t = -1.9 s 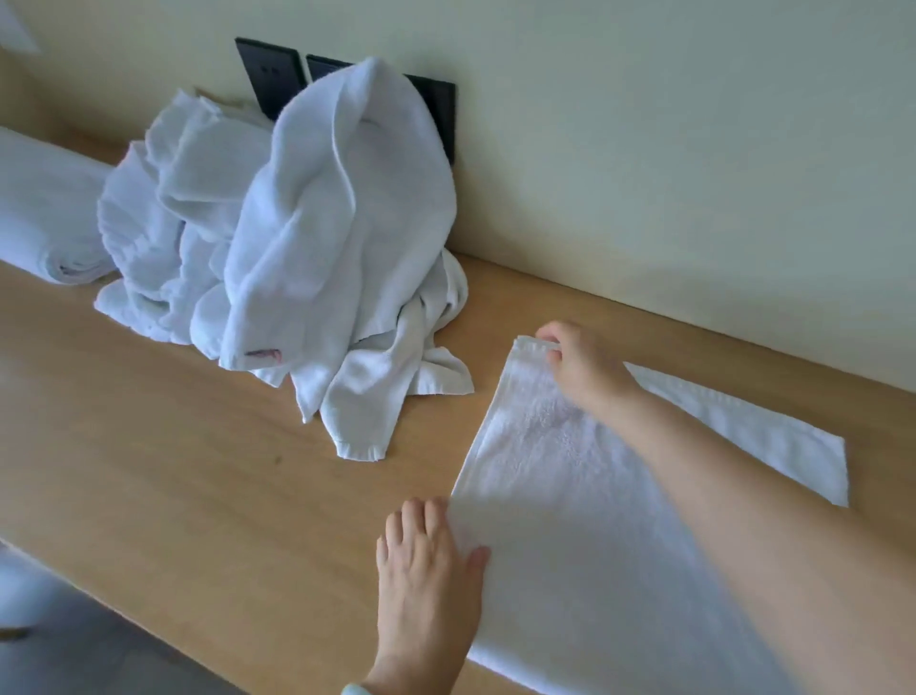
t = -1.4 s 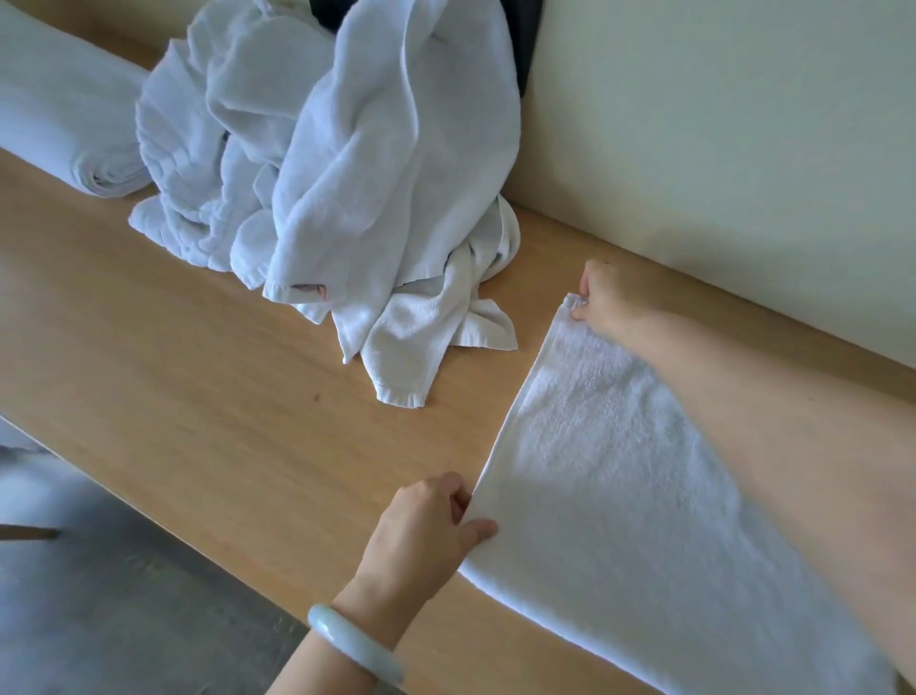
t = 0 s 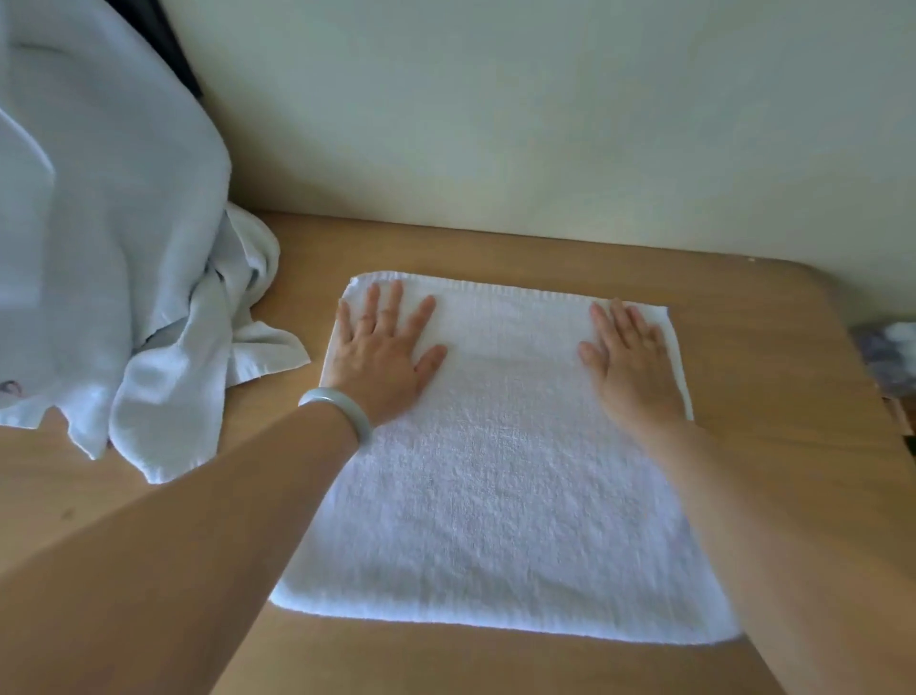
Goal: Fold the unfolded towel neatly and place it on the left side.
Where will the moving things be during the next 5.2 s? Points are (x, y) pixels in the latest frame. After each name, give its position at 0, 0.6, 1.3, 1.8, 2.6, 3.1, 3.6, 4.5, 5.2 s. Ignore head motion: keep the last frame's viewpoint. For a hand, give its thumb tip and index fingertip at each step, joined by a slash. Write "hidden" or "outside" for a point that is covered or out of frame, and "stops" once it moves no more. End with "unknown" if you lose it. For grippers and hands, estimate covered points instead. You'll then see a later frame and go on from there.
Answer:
white hand towel: (508, 444) (512, 444) (508, 446) (514, 450) (519, 519) (504, 489) (504, 502) (520, 498) (513, 506)
left hand: (439, 345)/(423, 294) (388, 397)/(355, 349) (416, 607)/(406, 510) (300, 575)/(386, 512) (326, 444)/(335, 458) (310, 435)/(300, 413) (314, 472)/(305, 511) (677, 517)/(711, 466) (623, 466)/(618, 408)
right hand: (587, 340)/(600, 305) (675, 427)/(734, 409) (608, 616)/(640, 527) (713, 596)/(654, 539) (710, 450)/(718, 484) (672, 394)/(677, 414) (708, 480)/(695, 513) (714, 588)/(717, 578) (696, 458)/(703, 422)

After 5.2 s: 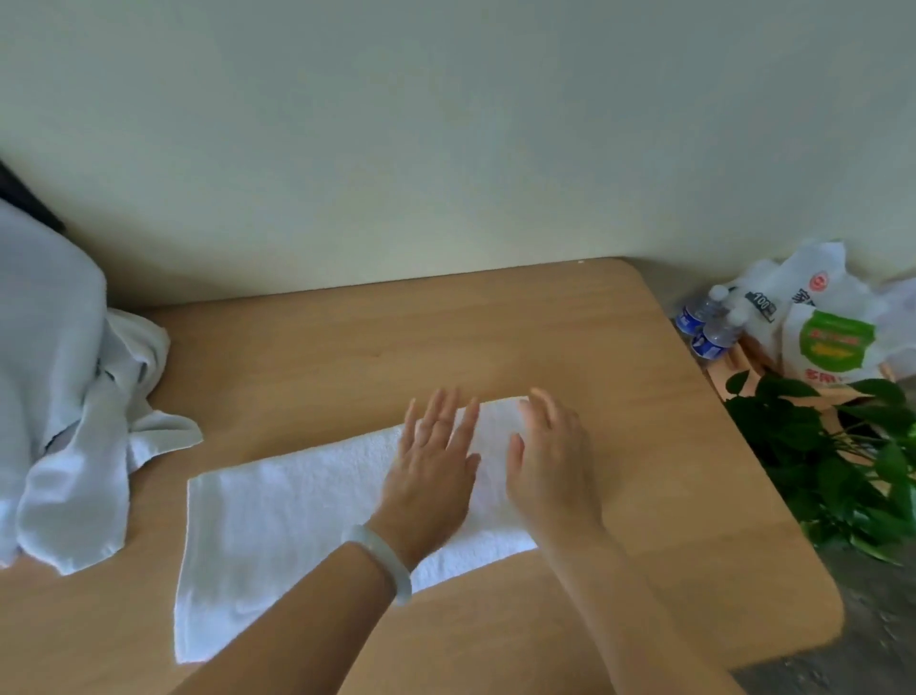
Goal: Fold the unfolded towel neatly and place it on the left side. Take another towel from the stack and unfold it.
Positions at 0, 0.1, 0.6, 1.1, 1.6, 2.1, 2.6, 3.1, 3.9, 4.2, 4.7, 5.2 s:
white hand towel: (375, 509) (378, 510) (391, 505) (384, 511) (384, 511) (381, 517) (386, 532) (18, 687) outside outside outside outside
left hand: (472, 455)/(468, 409) (420, 475)/(405, 436) (171, 572)/(161, 543) (188, 623)/(165, 617) (297, 512)/(304, 466) (309, 522)/(287, 467) (230, 550)/(212, 579) outside outside outside outside outside
right hand: (520, 434)/(524, 404) (454, 434)/(457, 401) (318, 491)/(309, 446) (206, 561)/(188, 514) (323, 504)/(324, 460) (482, 465)/(494, 418) (499, 458)/(520, 468) (237, 516)/(259, 489) outside outside outside outside

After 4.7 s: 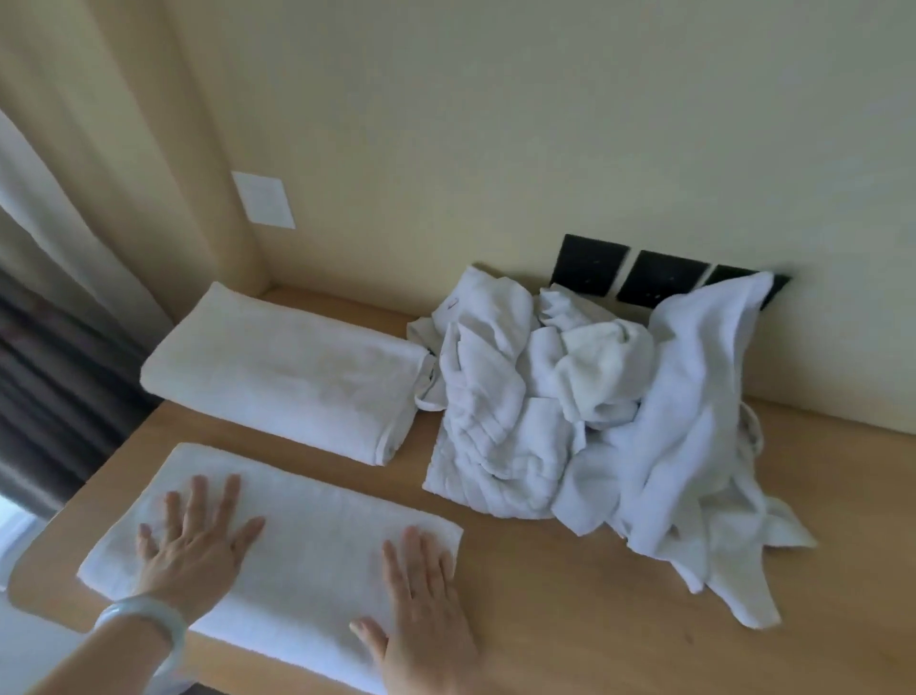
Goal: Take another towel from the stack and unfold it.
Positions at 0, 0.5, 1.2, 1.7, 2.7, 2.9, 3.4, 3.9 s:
white hand towel: (687, 423) (687, 423) (693, 431) (677, 426) outside outside outside outside
white ribbed towel: (487, 401) (487, 401) (590, 347) (533, 401) (510, 418) stops
left hand: (255, 518)/(228, 471) (499, 412)/(456, 378) (596, 264)/(609, 267) (624, 352)/(621, 313) outside outside outside outside
right hand: (357, 616)/(395, 551) (554, 454)/(572, 395) (717, 369)/(727, 296) (716, 361)/(714, 327) outside outside outside outside

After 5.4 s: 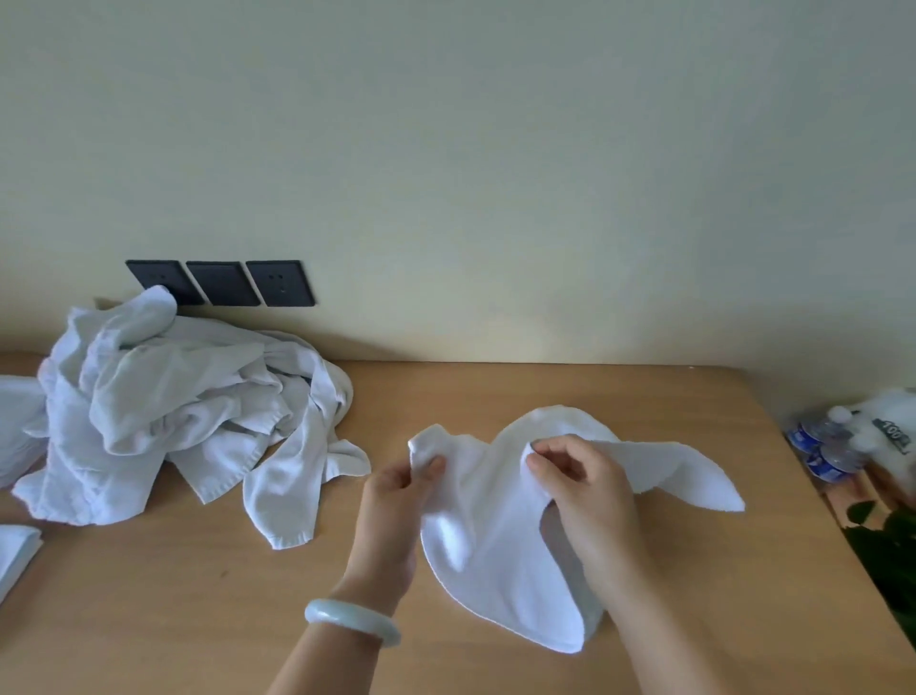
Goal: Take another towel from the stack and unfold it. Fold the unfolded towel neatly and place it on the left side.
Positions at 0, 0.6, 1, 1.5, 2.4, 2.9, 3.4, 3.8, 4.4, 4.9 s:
white hand towel: (515, 523) (522, 540) (516, 533) (531, 533) (550, 329) (518, 361) (507, 438) (497, 511) (494, 517) (492, 519)
left hand: (443, 464)/(457, 469) (499, 442)/(518, 433) (499, 444)/(519, 453) (504, 451)/(510, 459) (338, 141)/(356, 125) (360, 228)/(374, 214) (351, 474)/(366, 464) (358, 650)/(363, 628) (366, 657)/(371, 642) (371, 651)/(376, 646)
right hand: (531, 460)/(529, 454) (510, 460)/(499, 435) (516, 447)/(529, 447) (527, 427)/(522, 421) (822, 216)/(845, 211) (714, 241)/(729, 231) (705, 496)/(677, 506) (623, 653)/(642, 632) (619, 647)/(630, 658) (515, 665)/(516, 652)

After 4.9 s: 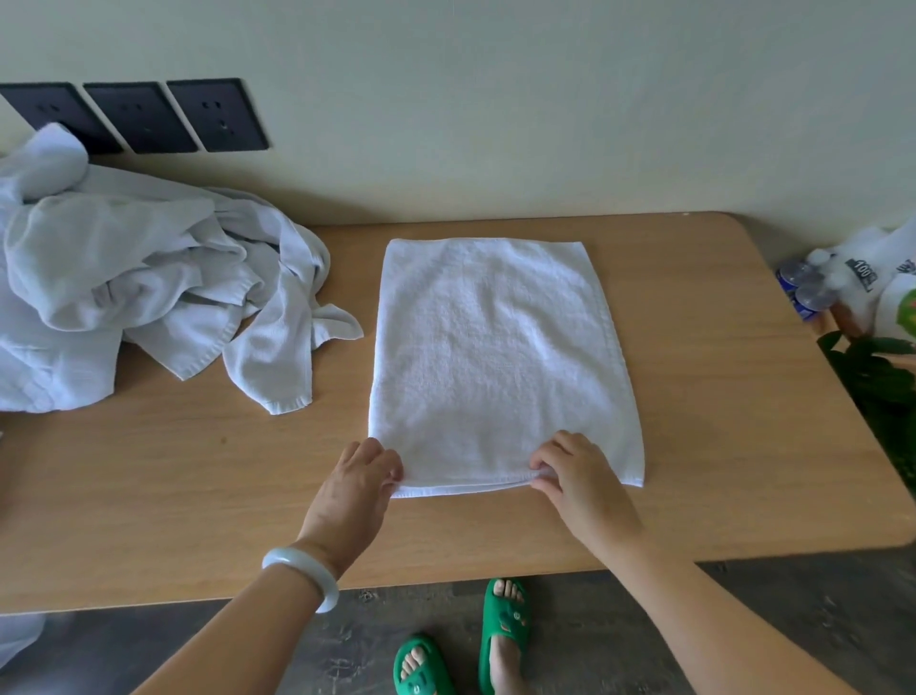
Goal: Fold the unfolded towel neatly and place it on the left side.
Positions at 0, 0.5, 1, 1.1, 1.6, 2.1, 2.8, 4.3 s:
white hand towel: (501, 363) (498, 358) (500, 373) (500, 374) (496, 382) (498, 385) (495, 387) (524, 422)
left hand: (390, 491)/(396, 484) (392, 480)/(392, 478) (390, 522)/(393, 507) (388, 522)/(393, 510) (415, 496)/(404, 478) (396, 509)/(385, 512) (390, 501)/(384, 503) (435, 471)/(433, 420)
right hand: (532, 485)/(532, 475) (539, 488)/(535, 480) (544, 508)/(536, 499) (549, 508)/(539, 503) (621, 462)/(628, 459) (613, 485)/(646, 496) (639, 500)/(645, 498) (553, 451)/(571, 404)

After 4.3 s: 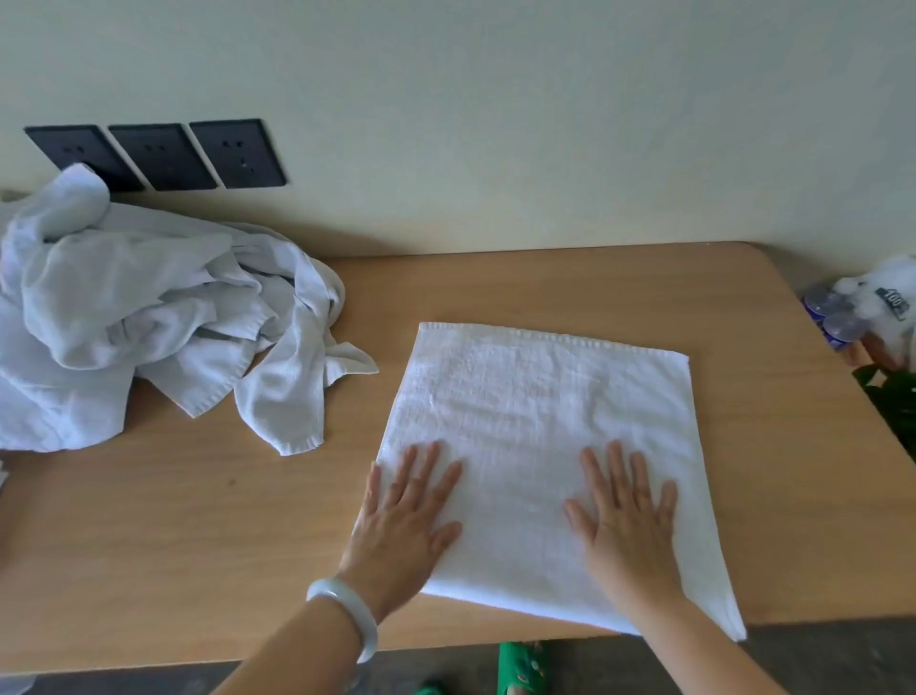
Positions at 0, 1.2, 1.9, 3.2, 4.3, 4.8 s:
white hand towel: (547, 466) (537, 431) (535, 414) (538, 424) (535, 430) (532, 477)
left hand: (453, 519)/(450, 462) (386, 548)/(372, 571) (448, 394)/(415, 362) (523, 492)/(517, 439) (385, 578)/(446, 504) (366, 463)/(379, 460)
right hand: (579, 499)/(597, 447) (648, 530)/(671, 480) (591, 359)/(618, 339) (574, 462)/(577, 418) (675, 529)/(625, 473) (676, 460)/(667, 449)

